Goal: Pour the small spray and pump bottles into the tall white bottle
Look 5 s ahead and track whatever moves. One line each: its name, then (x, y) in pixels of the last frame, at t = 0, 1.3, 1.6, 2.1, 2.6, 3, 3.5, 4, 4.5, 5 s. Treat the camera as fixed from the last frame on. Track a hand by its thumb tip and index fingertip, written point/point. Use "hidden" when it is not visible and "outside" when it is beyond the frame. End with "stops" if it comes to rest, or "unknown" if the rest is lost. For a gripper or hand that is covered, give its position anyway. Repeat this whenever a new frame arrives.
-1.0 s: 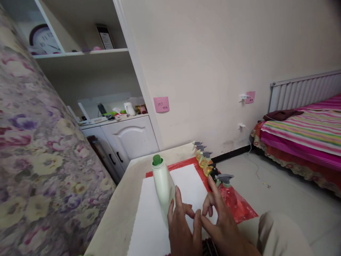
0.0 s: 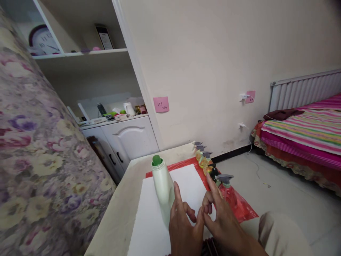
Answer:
pink translucent spray bottle: (228, 196) (228, 196) (225, 196) (224, 197) (215, 227) outside outside outside outside outside
gray and green trigger spray head: (224, 179) (224, 179) (223, 179) (222, 182) (215, 196) outside outside outside outside outside
left hand: (197, 206)/(174, 185) (154, 216)/(153, 211) (159, 219)/(158, 215) (160, 221)/(161, 217) (171, 231)/(174, 225) (197, 245)/(212, 232) outside/(206, 235) outside/(199, 240) outside/(203, 239) outside/(202, 236)
right hand: (204, 208)/(208, 175) (235, 205)/(242, 190) (226, 203)/(236, 186) (224, 202)/(234, 187) (221, 232)/(219, 202) outside/(196, 252) outside/(192, 247) outside/(192, 239) outside/(193, 235) outside/(192, 235)

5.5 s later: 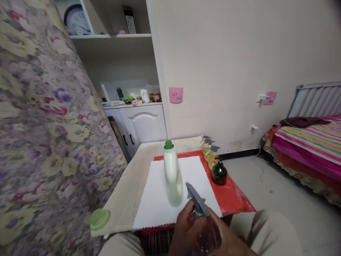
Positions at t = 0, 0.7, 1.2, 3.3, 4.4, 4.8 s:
pink translucent spray bottle: (206, 235) (205, 230) (206, 231) hidden (182, 146) (182, 145)
gray and green trigger spray head: (197, 201) (186, 188) (185, 190) (148, 181) stops
left hand: (205, 219)/(204, 202) (198, 199)/(193, 189) (196, 199)/(193, 190) (146, 188)/(147, 187) (148, 187)/(150, 185) (147, 187)/(150, 182)

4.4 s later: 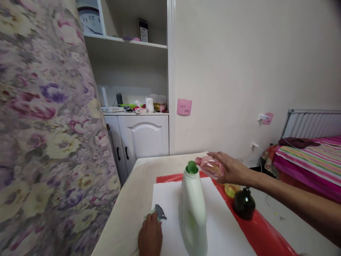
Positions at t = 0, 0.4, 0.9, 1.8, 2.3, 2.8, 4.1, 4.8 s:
left hand: (156, 223)/(158, 219) (156, 224)/(159, 215) (193, 236)/(195, 227) (203, 238)/(201, 231) (202, 239)/(201, 233) (202, 239)/(201, 232) (203, 237)/(200, 228) (202, 239)/(201, 231)
right hand: (220, 179)/(208, 155) (222, 175)/(207, 153) (223, 173)/(207, 153) (224, 171)/(206, 151) (224, 169)/(205, 150) (224, 169)/(205, 150) (225, 167)/(205, 149) (225, 166)/(204, 150)

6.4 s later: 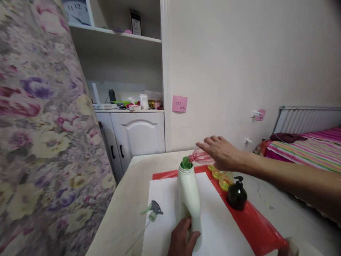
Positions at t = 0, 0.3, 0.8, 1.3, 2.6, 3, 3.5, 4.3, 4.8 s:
pink translucent spray bottle: (204, 156) (203, 157) (203, 156) (202, 155) (197, 154) (204, 144) (204, 146) (201, 163) (206, 166)
left hand: (196, 231)/(196, 225) (198, 231)/(197, 225) (197, 231)/(196, 225) (197, 230)/(197, 224) (198, 231)/(197, 224) (198, 232)/(197, 222) (198, 232)/(198, 222) (199, 235)/(198, 224) (188, 229)/(191, 222)
right hand: (219, 158)/(198, 145) (219, 158)/(198, 145) (218, 157)/(197, 145) (217, 156)/(196, 145) (211, 158)/(192, 149) (203, 161)/(187, 151) (200, 168)/(188, 160) (212, 163)/(196, 157) (214, 172)/(199, 153)

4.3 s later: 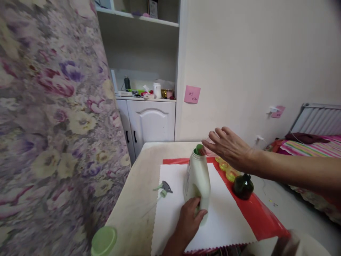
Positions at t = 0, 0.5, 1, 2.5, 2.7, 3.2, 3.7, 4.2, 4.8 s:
pink translucent spray bottle: (213, 149) (217, 152) (233, 188) (244, 212) (242, 211) (245, 213) (245, 212) (251, 215) (260, 220)
gray and green trigger spray head: (165, 188) (165, 188) (166, 187) (233, 169) (233, 182) (232, 190) (231, 192) (230, 190) (238, 178)
left hand: (205, 211)/(204, 202) (196, 204)/(198, 199) (166, 196)/(167, 192) (253, 181)/(236, 170) (251, 191)/(235, 179) (248, 201)/(236, 189) (247, 201)/(235, 191) (245, 202)/(234, 191) (251, 192)/(242, 184)
right hand: (225, 150)/(208, 144) (225, 158)/(212, 140) (233, 193)/(233, 170) (251, 234)/(237, 190) (249, 234)/(237, 190) (251, 236)/(240, 195) (251, 234)/(242, 195) (261, 240)/(242, 194) (266, 210)/(243, 204)

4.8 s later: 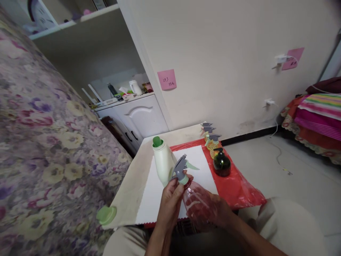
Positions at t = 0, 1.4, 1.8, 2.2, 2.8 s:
pink translucent spray bottle: (199, 203) (202, 205) (206, 207) (189, 197) (193, 205)
gray and green trigger spray head: (181, 169) (177, 183) (178, 185) (161, 182) (159, 186)
left hand: (182, 183)/(185, 173) (183, 184)/(182, 175) (187, 184)/(190, 179) (171, 181)/(170, 176) (176, 188)/(176, 180)
right hand: (206, 195)/(191, 190) (211, 192)/(194, 197) (210, 189)/(191, 203) (201, 197)/(190, 186) (203, 199)/(187, 197)

